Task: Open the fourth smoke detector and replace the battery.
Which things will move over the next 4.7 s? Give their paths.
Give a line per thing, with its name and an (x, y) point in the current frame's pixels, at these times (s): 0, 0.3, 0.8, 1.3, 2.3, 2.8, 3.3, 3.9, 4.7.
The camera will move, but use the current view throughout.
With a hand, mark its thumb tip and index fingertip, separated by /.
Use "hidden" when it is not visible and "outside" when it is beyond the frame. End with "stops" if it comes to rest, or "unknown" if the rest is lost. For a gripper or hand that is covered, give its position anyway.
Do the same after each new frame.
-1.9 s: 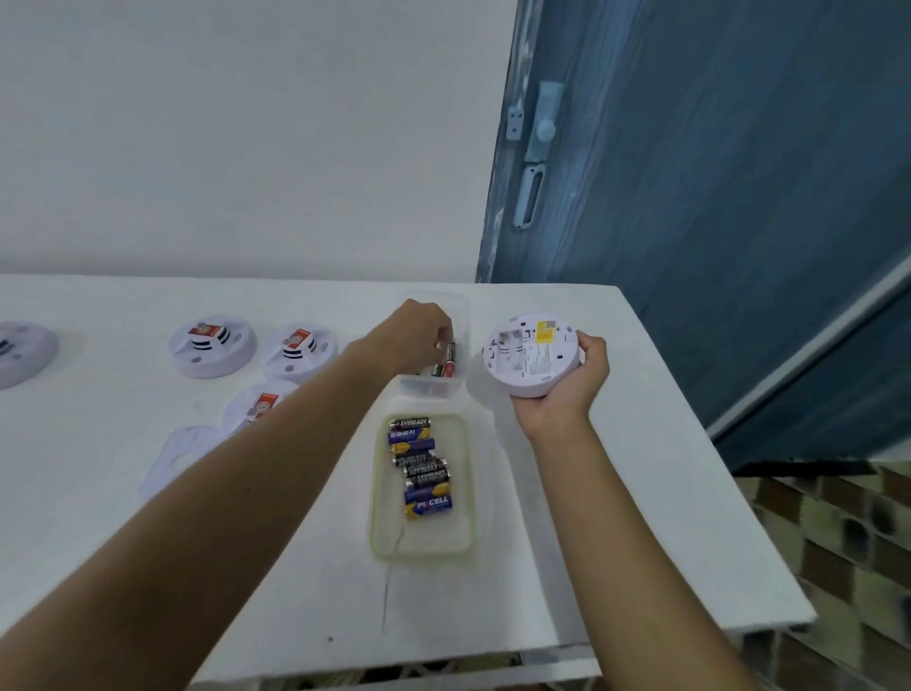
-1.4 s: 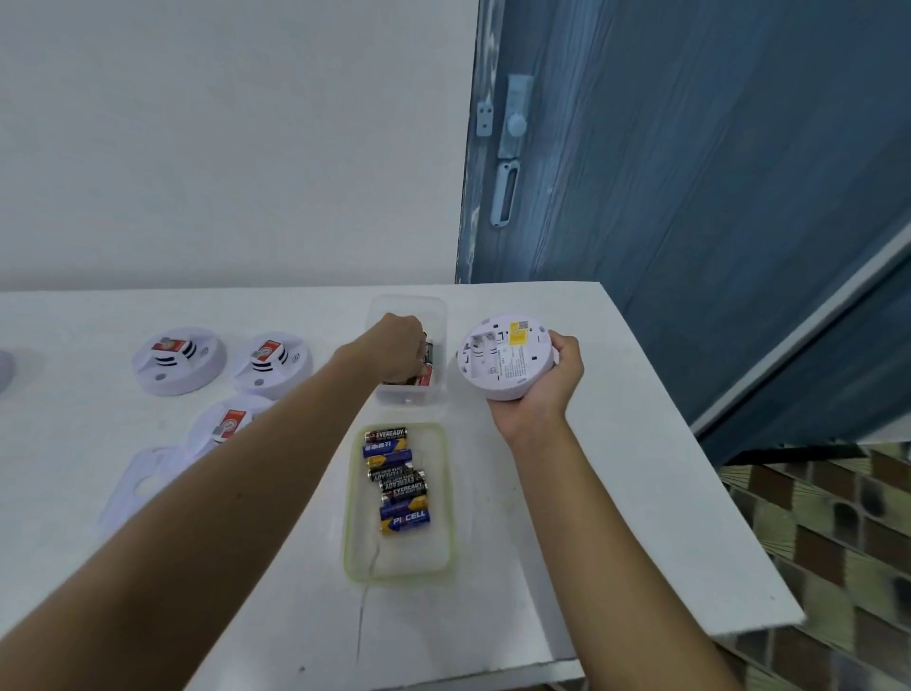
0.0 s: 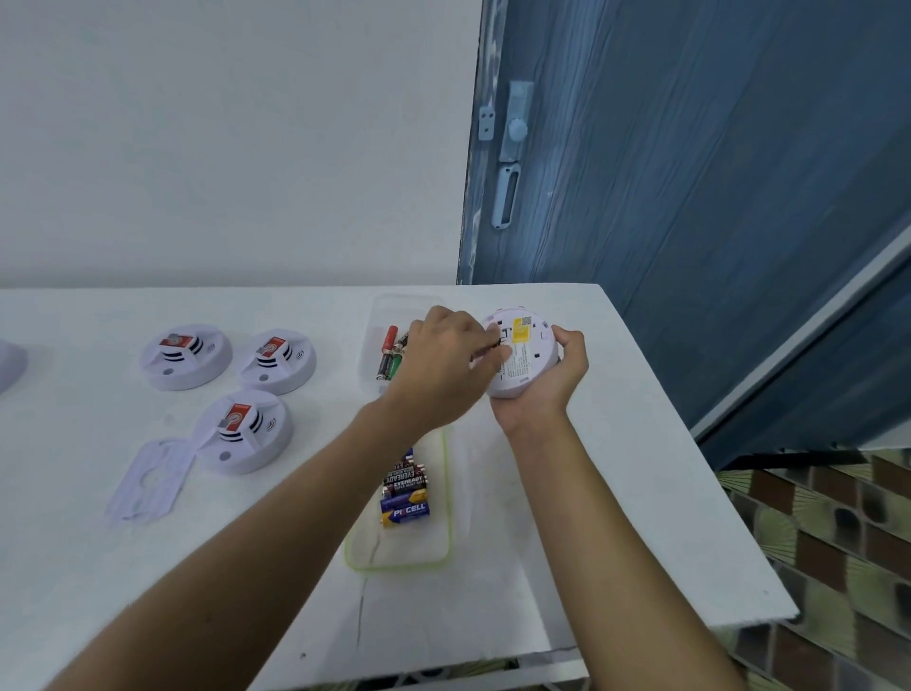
white round smoke detector: (521, 352) (517, 351) (526, 346) (506, 349) (392, 364) (302, 384) (266, 405) (274, 420) (247, 421)
white plastic mounting plate: (152, 479) (152, 479) (152, 479) (152, 479) (152, 479) (152, 479) (151, 476) (150, 472) (221, 424)
black AA battery: hidden (500, 353) (510, 347) (492, 350) (373, 366) (283, 391) (247, 411) (256, 423) hidden
black AA battery: hidden hidden hidden (414, 293) (351, 373) (266, 396) (233, 417) (243, 429) hidden
left hand: (501, 340)/(497, 330) (478, 320)/(488, 343) (420, 345)/(419, 340) (427, 307)/(426, 297) (357, 395)/(340, 384) (275, 421)/(216, 406) (199, 411)/(155, 442) (182, 482)/(124, 455) (232, 456)/(210, 372)
right hand: (540, 326)/(505, 316) (545, 325)/(517, 319) (554, 322)/(528, 314) (536, 323)/(510, 322) (421, 329)/(386, 335) (342, 341)/(287, 355) (300, 365)/(244, 368) (307, 378)/(263, 378) (270, 374)/(211, 385)

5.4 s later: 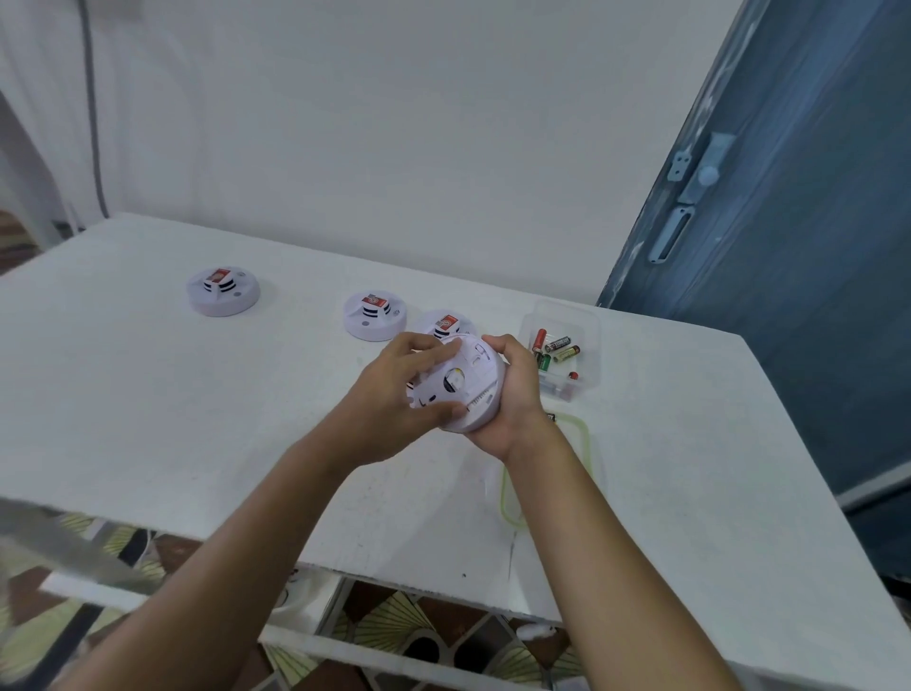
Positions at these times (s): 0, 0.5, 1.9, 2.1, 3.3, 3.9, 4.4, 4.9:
white round smoke detector: (461, 382) (460, 381) (458, 374) (463, 377) (462, 380) (463, 385) (445, 345) (430, 342)
left hand: (460, 405)/(456, 340) (481, 390)/(452, 334) (469, 389)/(451, 339) (466, 392)/(463, 365) (472, 388)/(462, 349) (465, 404)/(464, 367) (427, 360)/(424, 334) (434, 365)/(412, 322)
right hand: (478, 342)/(436, 345) (475, 341)/(441, 348) (478, 334)/(439, 334) (479, 335)/(440, 341) (484, 342)/(444, 341) (480, 347)/(439, 351) (482, 316)/(446, 327) (454, 330)/(451, 331)

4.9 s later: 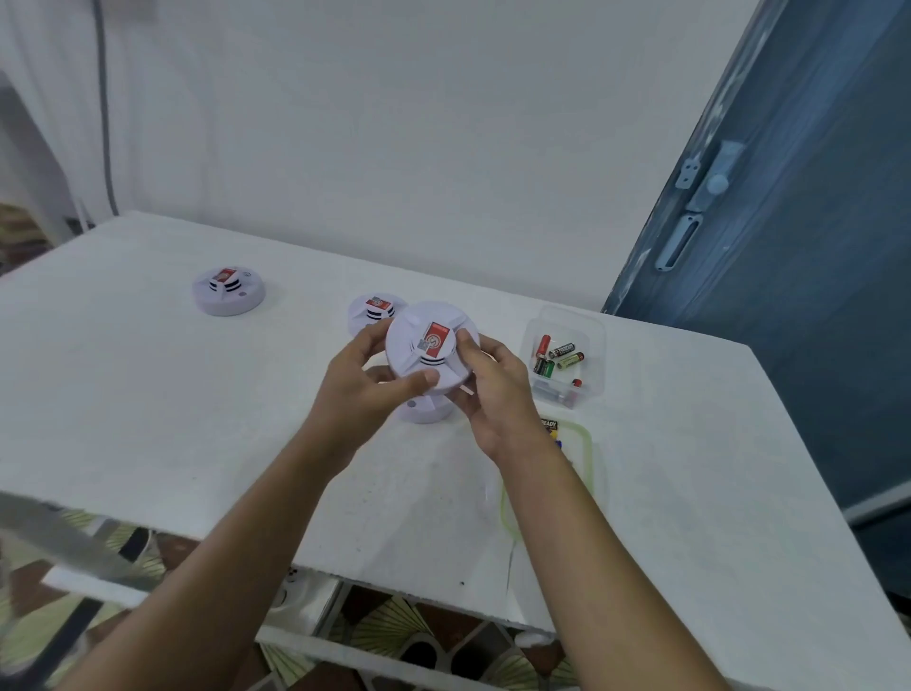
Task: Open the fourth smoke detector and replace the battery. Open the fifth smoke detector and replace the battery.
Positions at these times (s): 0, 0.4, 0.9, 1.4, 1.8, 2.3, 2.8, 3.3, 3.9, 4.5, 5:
white round smoke detector: (433, 346) (423, 345) (416, 342) (412, 340) (413, 342) (368, 346) (325, 358) (336, 362) stops
white round smoke detector: (229, 291) (229, 291) (229, 291) (229, 291) (229, 291) (229, 291) (229, 291) (229, 291) (229, 291) (224, 288) (274, 267)
left hand: (435, 370)/(415, 326) (421, 383)/(411, 318) (414, 379)/(402, 315) (410, 376)/(395, 310) (411, 377)/(394, 311) (330, 340)/(334, 336) (295, 342)/(299, 343) (332, 344)/(317, 354) (223, 321)/(220, 317) (201, 275)/(198, 292) (252, 295)/(239, 267)
right hand: (457, 335)/(454, 336) (447, 339)/(452, 337) (438, 337)/(442, 333) (436, 334)/(442, 332) (438, 337)/(440, 333) (400, 342)/(403, 330) (308, 343)/(331, 352) (319, 343)/(348, 335) (259, 325)/(262, 308) (235, 288)/(249, 297) (309, 253)/(288, 261)

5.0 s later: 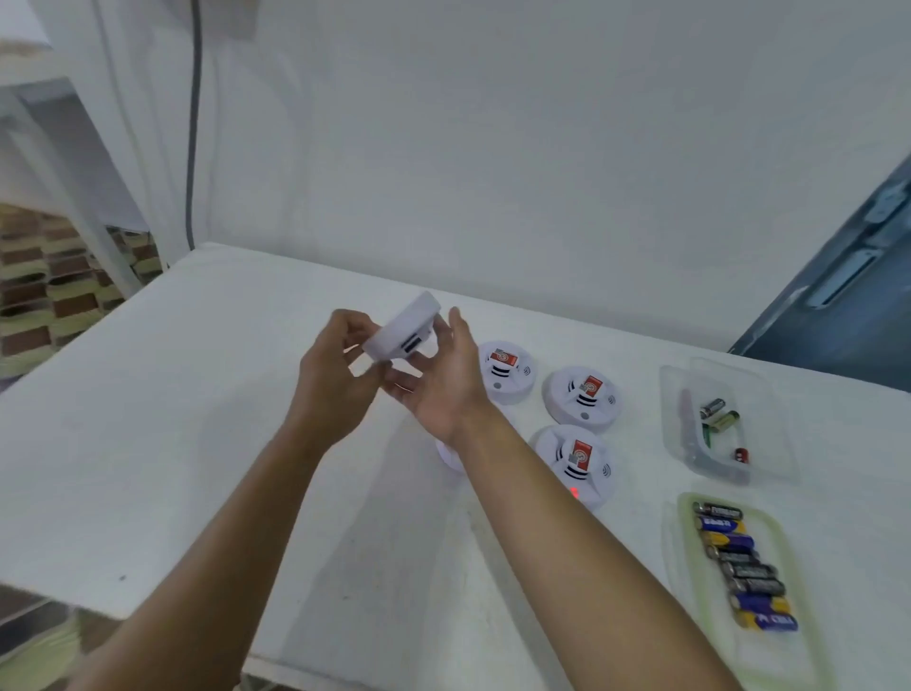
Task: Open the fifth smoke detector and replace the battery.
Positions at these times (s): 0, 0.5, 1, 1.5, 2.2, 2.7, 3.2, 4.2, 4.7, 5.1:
white round smoke detector: (403, 328) (517, 400) (619, 449) (715, 481) (782, 508) (775, 529) (806, 546) (816, 549) (823, 559) (826, 564)
white plastic mounting plate: hidden (530, 407) (668, 471) (811, 525) (688, 594) (726, 629) outside stops
blue and yellow AA battery: hidden hidden hidden hidden (780, 530) (772, 554) (802, 572) (823, 579) (826, 588) (836, 592)
blue and yellow AA battery: hidden hidden hidden hidden (766, 511) (760, 535) (786, 553) (801, 557) (806, 566) (813, 572)
left hand: (383, 363)/(373, 335) (531, 433)/(514, 411) (642, 484)/(611, 407) (749, 514)/(687, 433) (660, 595)/(617, 539) (711, 598)/(656, 523) (811, 590)/(792, 531) (813, 588)/(794, 534) (816, 594)/(801, 543) (831, 614)/(795, 545)
right hand: (444, 311)/(412, 316) (550, 364)/(506, 367) (648, 406)/(621, 404) (738, 435)/(726, 437) (835, 475)/(774, 445) (833, 501)/(746, 473) (857, 518)/(775, 490) (852, 506)/(796, 500) (859, 511)/(808, 509) (863, 515)/(819, 516)

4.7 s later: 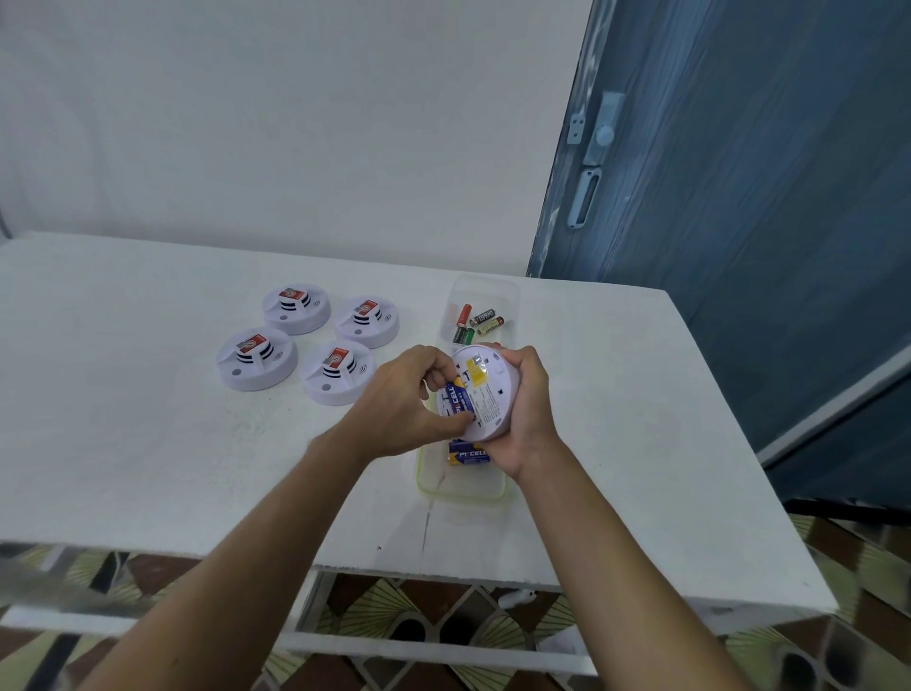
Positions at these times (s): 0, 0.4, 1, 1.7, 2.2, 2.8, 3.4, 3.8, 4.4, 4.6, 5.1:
white round smoke detector: (478, 392) (481, 395) (504, 372) (526, 384) (514, 389) (507, 395) (505, 393) (506, 391) (517, 378) (518, 380) (550, 375)
blue and yellow AA battery: (450, 402) (457, 404) (449, 354) (470, 468) stops
blue and yellow AA battery: (461, 398) (466, 401) (485, 376) (502, 388) (490, 394) (487, 399) (485, 400) (485, 398) (499, 388) (501, 378) (489, 439)
left hand: (469, 417)/(453, 380) (474, 428)/(454, 384) (457, 374)/(449, 349) (476, 431)/(470, 424) (497, 411)/(486, 371) (488, 404)/(471, 408) (495, 418)/(482, 363) (503, 414)/(489, 366) (494, 396)/(500, 374) (507, 390)/(502, 373) (482, 449)/(486, 437)
right hand: (497, 350)/(459, 354) (501, 353)/(467, 358) (527, 338)/(500, 332) (548, 351)/(516, 345) (535, 351)/(504, 345) (521, 357)/(495, 365) (521, 353)/(489, 354) (522, 350)/(491, 353) (531, 344)/(509, 341) (533, 348)/(515, 335) (570, 348)/(553, 332)

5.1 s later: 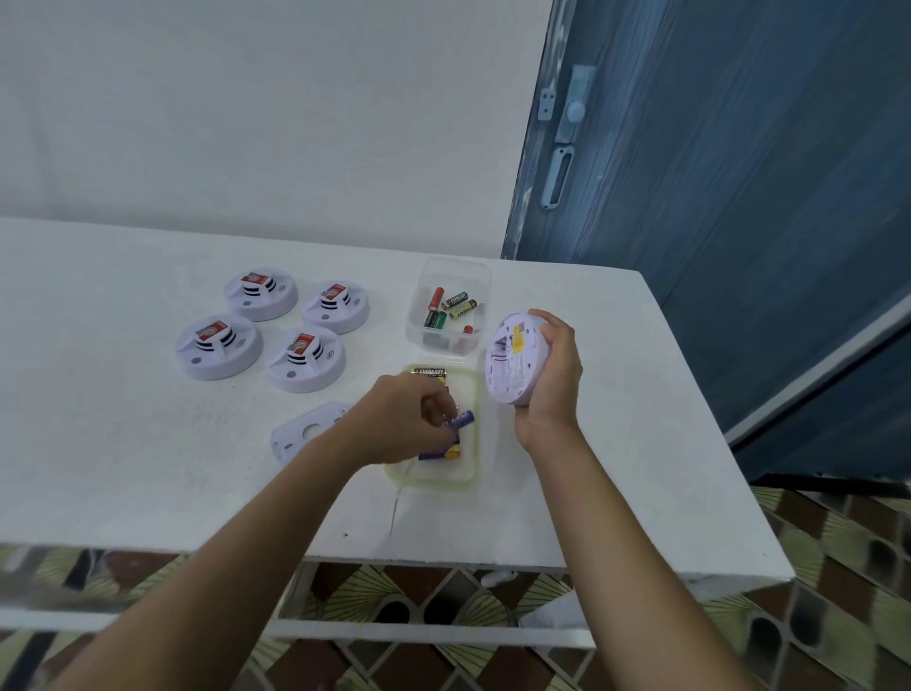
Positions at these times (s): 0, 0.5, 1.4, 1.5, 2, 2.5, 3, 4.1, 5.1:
white round smoke detector: (517, 358) (510, 366) (536, 315) (538, 313) (541, 309) (539, 309) (541, 307) (545, 319) (537, 313)
blue and yellow AA battery: (458, 423) (451, 462) stops
black AA battery: (454, 299) (454, 299) (460, 294) (463, 294) (485, 285) (510, 274) (526, 288) (528, 297) (522, 316)
left hand: (449, 434)/(453, 421) (444, 469)/(436, 456) (445, 286)/(456, 290) (446, 286)/(458, 292) (457, 306)/(464, 288) (504, 274)/(516, 269) (523, 283)/(522, 274) (528, 284)/(509, 278) (525, 289)/(517, 288)
right hand: (536, 330)/(520, 314) (533, 335)/(512, 325) (564, 293)/(535, 284) (566, 291)/(536, 282) (568, 288)/(541, 281) (567, 289)/(539, 282) (570, 287)/(538, 279) (579, 295)/(542, 284) (566, 289)/(529, 279)

